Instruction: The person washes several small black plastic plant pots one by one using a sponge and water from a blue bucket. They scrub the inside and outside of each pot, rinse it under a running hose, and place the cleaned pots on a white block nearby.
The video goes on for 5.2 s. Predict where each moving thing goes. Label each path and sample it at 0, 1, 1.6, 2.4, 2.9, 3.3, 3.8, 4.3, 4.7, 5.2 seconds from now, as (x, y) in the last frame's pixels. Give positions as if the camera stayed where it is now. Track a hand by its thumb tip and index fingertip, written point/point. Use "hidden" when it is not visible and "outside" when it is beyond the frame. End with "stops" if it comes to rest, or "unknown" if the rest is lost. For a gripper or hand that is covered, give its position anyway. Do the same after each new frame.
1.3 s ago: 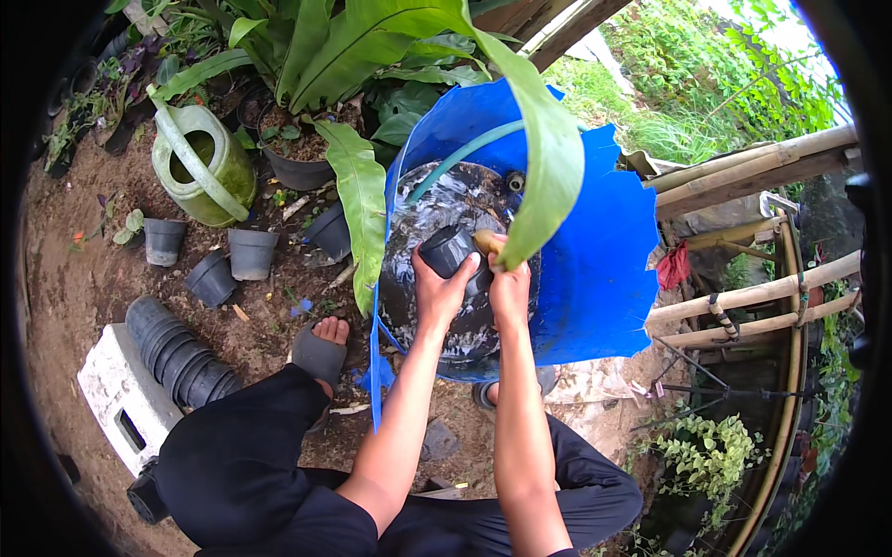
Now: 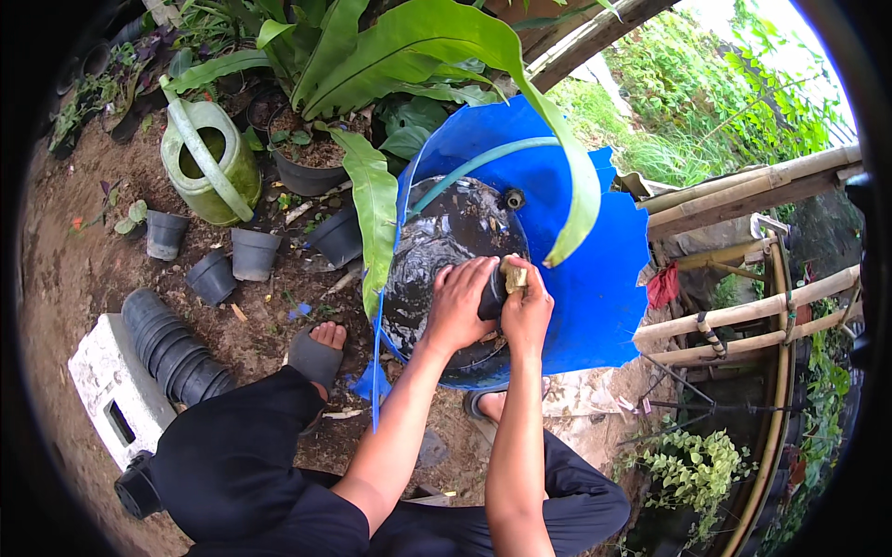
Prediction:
small black plastic plant pot: (489, 292) (446, 296) (514, 261) (455, 267) (453, 281) (440, 286) (455, 274) (461, 266) (447, 273) (446, 276)
yellow sponge: (516, 277) (473, 341) (467, 340) (465, 342) (463, 343) (467, 342) (475, 343) (484, 341) (491, 338) (496, 336)
left hand: (492, 314)/(489, 257) (466, 318)/(432, 270) (543, 267)/(483, 253) (492, 271)/(444, 268) (475, 288)/(431, 291) (451, 267)/(447, 297) (470, 265)/(443, 294) (485, 268)/(438, 273) (472, 272)/(424, 279) (470, 271)/(421, 284)
right hand: (518, 289)/(508, 263) (475, 354)/(477, 331) (464, 343)/(470, 334) (459, 347)/(466, 341) (467, 352)/(468, 335) (471, 354)/(472, 334) (471, 351)/(475, 336) (467, 341)/(477, 333) (490, 345)/(495, 327) (498, 352)/(501, 324)

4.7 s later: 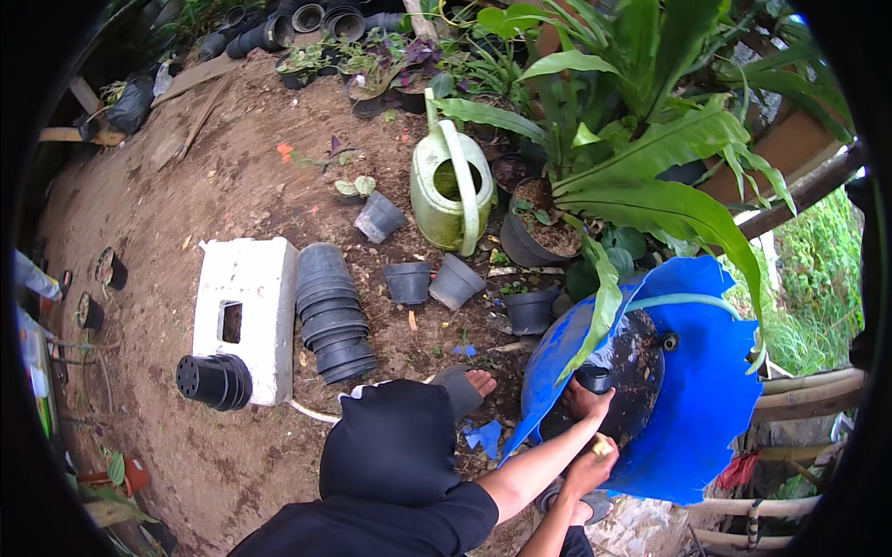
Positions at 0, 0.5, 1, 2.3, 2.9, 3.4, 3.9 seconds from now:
small black plastic plant pot: (592, 380) (590, 383) (586, 386) (576, 367) (598, 368) (578, 371) (563, 377)
left hand: (612, 388)/(572, 376) (611, 386)/(566, 379) (604, 385)/(562, 390) (598, 375)/(564, 366) (611, 383)/(583, 351) (597, 383)/(567, 357) (578, 391)/(580, 367)

